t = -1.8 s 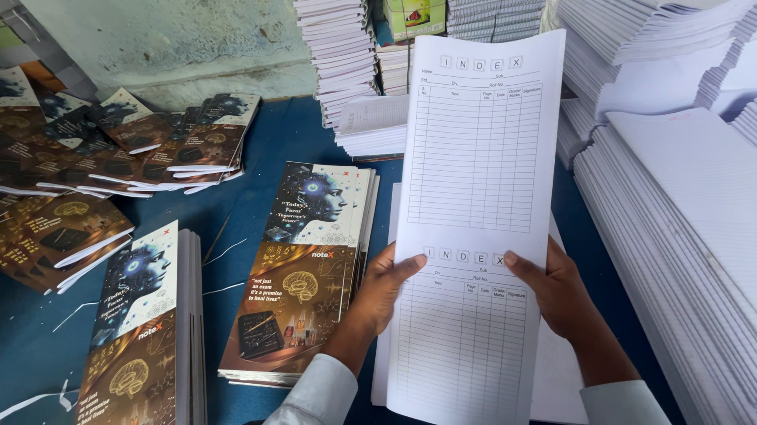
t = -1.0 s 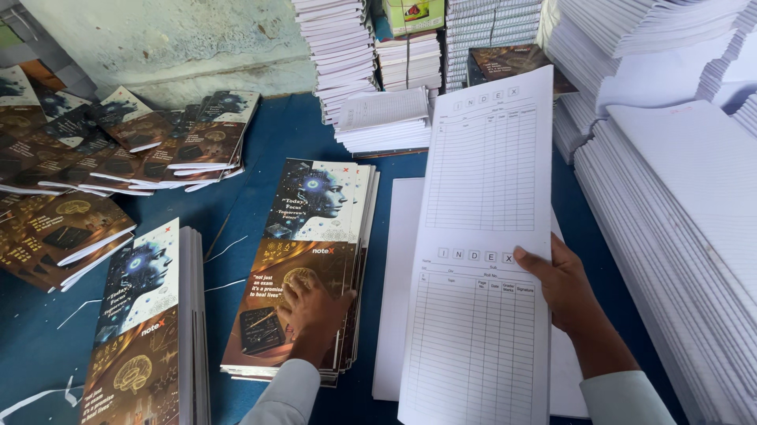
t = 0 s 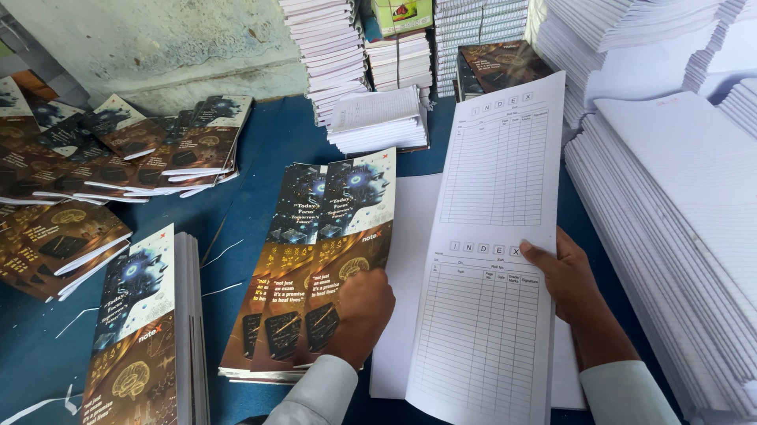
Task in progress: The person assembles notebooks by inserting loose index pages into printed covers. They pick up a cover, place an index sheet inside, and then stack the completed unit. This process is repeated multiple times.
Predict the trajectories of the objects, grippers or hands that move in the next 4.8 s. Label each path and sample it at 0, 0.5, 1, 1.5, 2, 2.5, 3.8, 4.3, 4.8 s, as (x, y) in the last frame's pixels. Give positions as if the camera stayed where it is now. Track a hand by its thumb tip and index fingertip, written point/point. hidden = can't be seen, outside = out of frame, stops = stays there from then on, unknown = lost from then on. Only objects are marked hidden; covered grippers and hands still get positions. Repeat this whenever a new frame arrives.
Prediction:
folded index sheet with inner pages: (492, 248) (499, 253) (524, 251) (521, 256) (508, 272) (534, 246) hidden hidden hidden
printed noteX cover: (345, 250) (385, 255) (391, 256) (397, 256) (437, 265) (453, 272) (447, 254) stops
left hand: (384, 286)/(379, 292) (419, 287)/(410, 294) (423, 294)/(416, 302) (422, 293)/(414, 305) (458, 316)/(448, 325) (475, 324)/(464, 317) (375, 256)/(393, 250) (375, 253)/(398, 250) (377, 251)/(399, 248)
right hand: (524, 246)/(522, 230) (531, 249)/(534, 232) (556, 246)/(558, 232) (558, 248)/(560, 236) (520, 268)/(522, 257) (518, 266)/(516, 253) (503, 271)/(490, 252) (508, 273)/(496, 257) (509, 273)/(495, 258)

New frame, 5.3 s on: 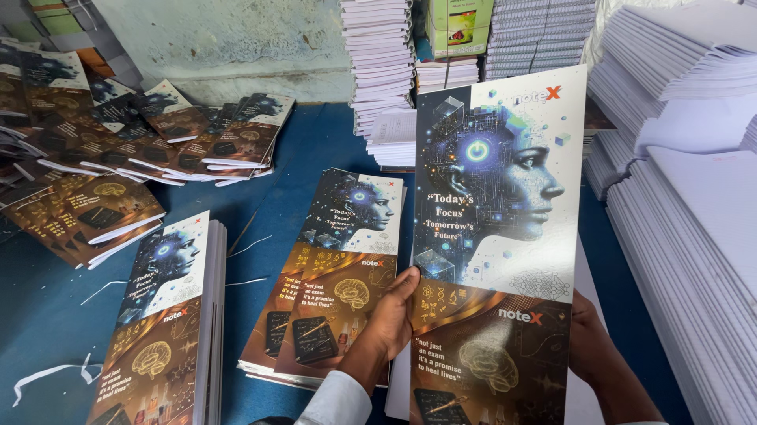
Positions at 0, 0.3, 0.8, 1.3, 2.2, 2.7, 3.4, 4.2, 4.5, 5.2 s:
printed noteX cover: (494, 283) (496, 280) (496, 282) (487, 275) (457, 239) (486, 272) (463, 273) (250, 247) (129, 241) (150, 332)
left hand: (414, 268)/(433, 268) (419, 269)/(435, 269) (427, 272)/(440, 272) (442, 283)/(436, 278) (420, 251)/(417, 242) (447, 277)/(444, 268) (417, 344)/(408, 302) (222, 286)/(220, 247) (103, 284)/(102, 251) (126, 364)/(122, 350)
right hand: (538, 309)/(527, 292) (535, 310)/(529, 298) (536, 308)/(529, 293) (528, 303)/(523, 284) (521, 360)/(509, 349) (534, 288)/(523, 268) (517, 284)/(508, 259) (396, 270)/(398, 256) (445, 296)/(444, 283) (522, 344)/(529, 335)

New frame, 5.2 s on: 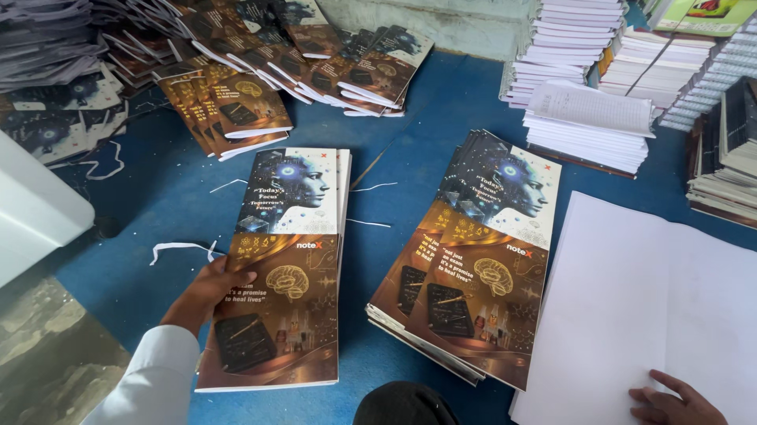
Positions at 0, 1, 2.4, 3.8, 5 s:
printed noteX cover: (284, 254) (290, 251) (309, 239) stops
white index sheet: (656, 319) (656, 319) (656, 319) (656, 319) (658, 338)
left hand: (255, 276)/(248, 260) (258, 268)/(238, 245) (552, 355)/(546, 315) (558, 351)/(544, 341) (554, 358)/(543, 353)
right hand: (655, 389)/(660, 381) (648, 391)/(654, 381) (576, 416)/(596, 383) (590, 421)/(587, 424) outside

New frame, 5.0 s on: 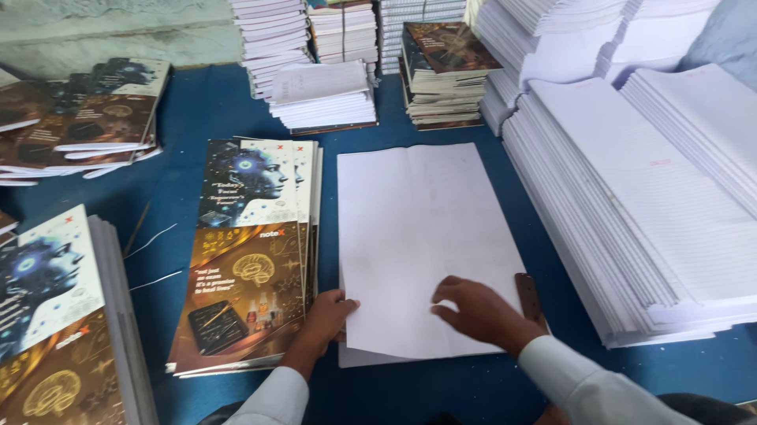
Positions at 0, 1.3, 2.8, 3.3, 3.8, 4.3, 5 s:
folded bundle of ruled pages: (645, 177) (645, 177) (645, 177) (645, 177) (645, 177) (661, 168) (642, 180)
left hand: (356, 301)/(354, 300) (317, 287)/(319, 282) (359, 294)/(356, 271) (361, 296)/(360, 271) (362, 298)/(362, 273) (363, 298)/(362, 271) (354, 298)/(358, 270)
right hand: (434, 310)/(438, 308) (522, 303)/(527, 281) (642, 254)/(670, 229) (644, 255)/(671, 232) (645, 248)/(669, 232) (655, 245)/(672, 230) (686, 226)/(744, 241)

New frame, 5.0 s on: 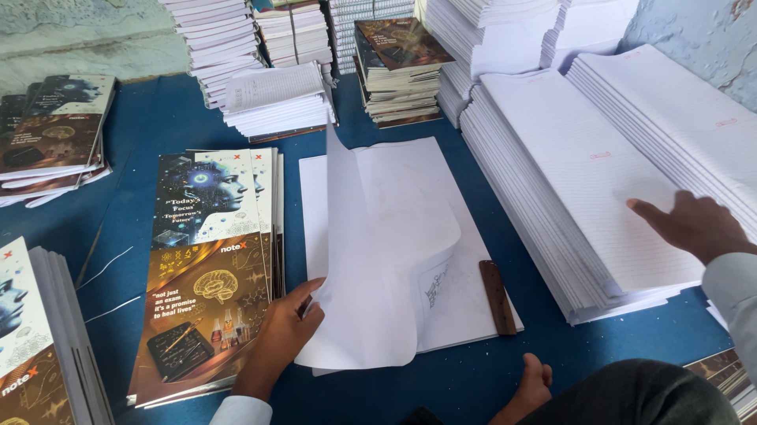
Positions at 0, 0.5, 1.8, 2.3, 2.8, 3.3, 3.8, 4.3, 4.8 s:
white index sheet: (374, 250) (373, 250) (368, 248) (367, 248) (355, 251) stops
folded bundle of ruled pages: (582, 168) (577, 172) (566, 177) (521, 153) (448, 121) (404, 169) (420, 223) (414, 245) (412, 244)
left hand: (318, 310)/(320, 280) (315, 304)/(317, 275) (312, 300)/(313, 275) (316, 300)/(318, 275) (320, 300)/(321, 275) (321, 299)/(323, 274) (320, 300)/(323, 273) (317, 292)/(317, 268) (320, 292)/(321, 268)
right hand: (633, 206)/(686, 215) (618, 223)/(675, 222) (594, 196)/(619, 197) (550, 161)/(552, 152) (470, 121)/(468, 113) (423, 177)/(424, 168) (436, 221)/(440, 218) (434, 247)/(439, 241) (423, 240)/(428, 233)

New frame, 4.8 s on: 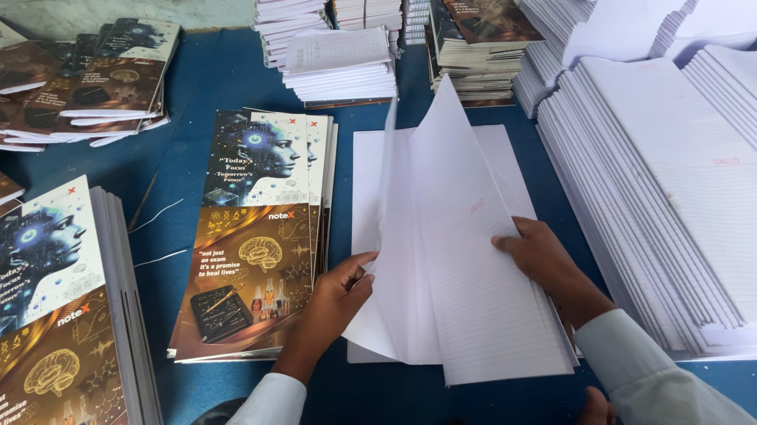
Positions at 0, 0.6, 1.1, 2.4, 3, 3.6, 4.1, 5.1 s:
white index sheet: (414, 242) (407, 241) (405, 241) (438, 245) (445, 249) (442, 230) (452, 194) (479, 195)
folded bundle of ruled pages: (483, 242) (474, 233) (472, 232) (490, 265) (500, 288) (497, 226) (522, 156) hidden
left hand: (374, 280)/(376, 254) (356, 266)/(355, 244) (361, 267)/(363, 245) (483, 324)/(476, 286) (408, 290)/(401, 274) (384, 254)/(379, 245) (393, 212)/(385, 172) (410, 206)/(414, 182)
right hand: (495, 240)/(499, 232) (491, 226)/(494, 222) (490, 227)/(493, 223) (475, 271)/(471, 263) (475, 272)/(474, 264) (481, 263)/(471, 261) (499, 258)/(487, 239) (495, 245)/(482, 224)

